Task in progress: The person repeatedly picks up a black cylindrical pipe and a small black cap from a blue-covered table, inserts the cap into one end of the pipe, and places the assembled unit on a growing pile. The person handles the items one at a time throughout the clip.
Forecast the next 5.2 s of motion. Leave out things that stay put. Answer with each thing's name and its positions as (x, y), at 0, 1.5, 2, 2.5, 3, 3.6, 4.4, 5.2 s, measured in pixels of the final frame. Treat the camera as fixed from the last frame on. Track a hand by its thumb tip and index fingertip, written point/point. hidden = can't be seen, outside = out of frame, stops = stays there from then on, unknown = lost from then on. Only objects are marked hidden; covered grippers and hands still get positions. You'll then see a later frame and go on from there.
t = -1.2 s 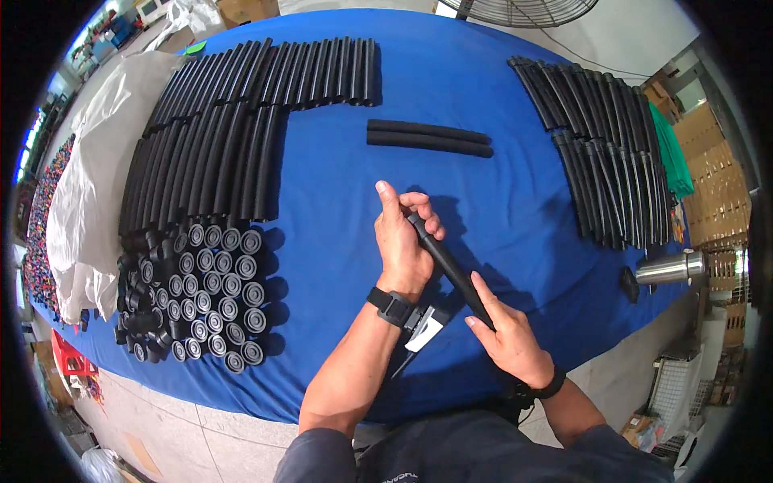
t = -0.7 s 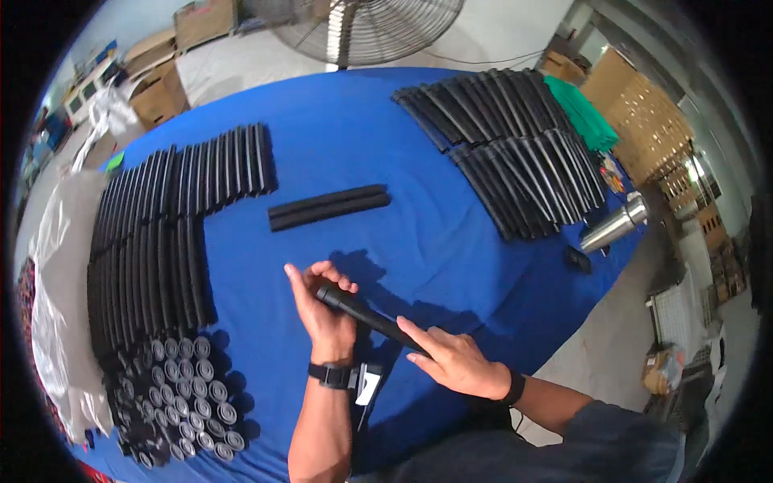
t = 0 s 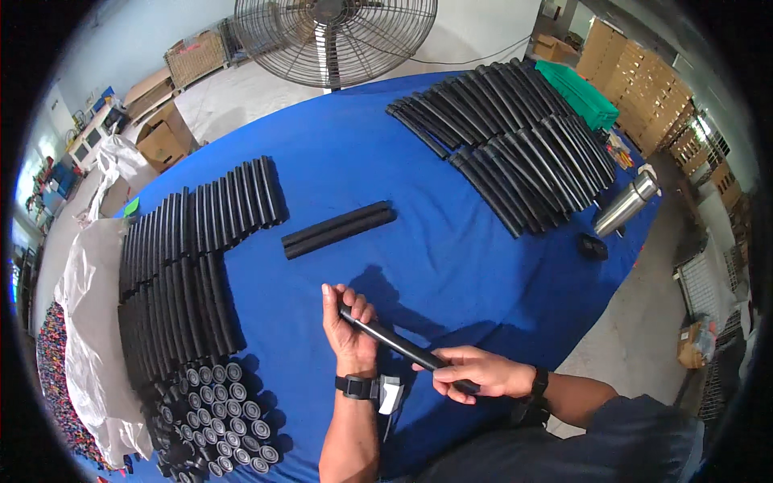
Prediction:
black pipe with end cap: (406, 348) (435, 320) (439, 323) (433, 316) (434, 322) (425, 324) (432, 335) (422, 328)
left hand: (318, 287)/(339, 292) (411, 285)/(397, 275) (410, 287)/(398, 272) (404, 276)/(397, 272) (394, 275)/(395, 279) (388, 284)/(388, 288) (388, 288)/(386, 288) (382, 287)/(382, 290)
right hand: (435, 374)/(427, 377) (471, 352)/(455, 334) (475, 338)/(456, 343) (472, 338)/(461, 327) (471, 345)/(461, 332) (464, 348)/(455, 329) (467, 348)/(454, 361) (457, 353)/(453, 342)

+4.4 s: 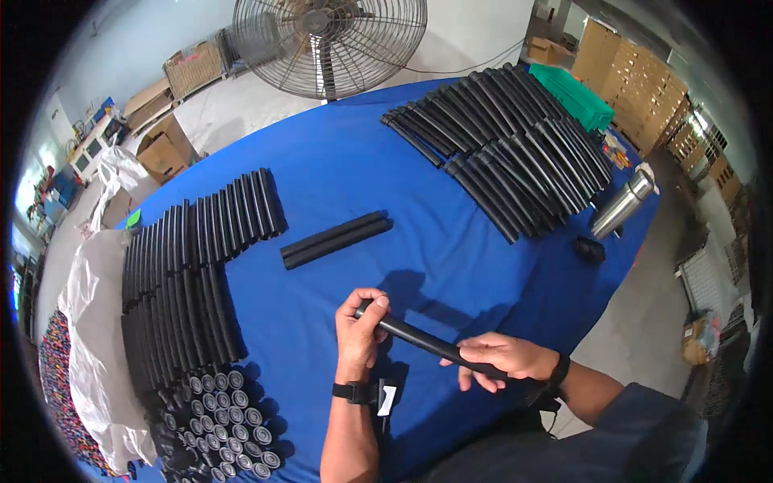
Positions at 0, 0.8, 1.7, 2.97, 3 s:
right hand: (463, 354)/(451, 367) (453, 358)/(450, 348) (455, 361)/(458, 363) (461, 360)/(461, 340) (464, 361)/(462, 343)

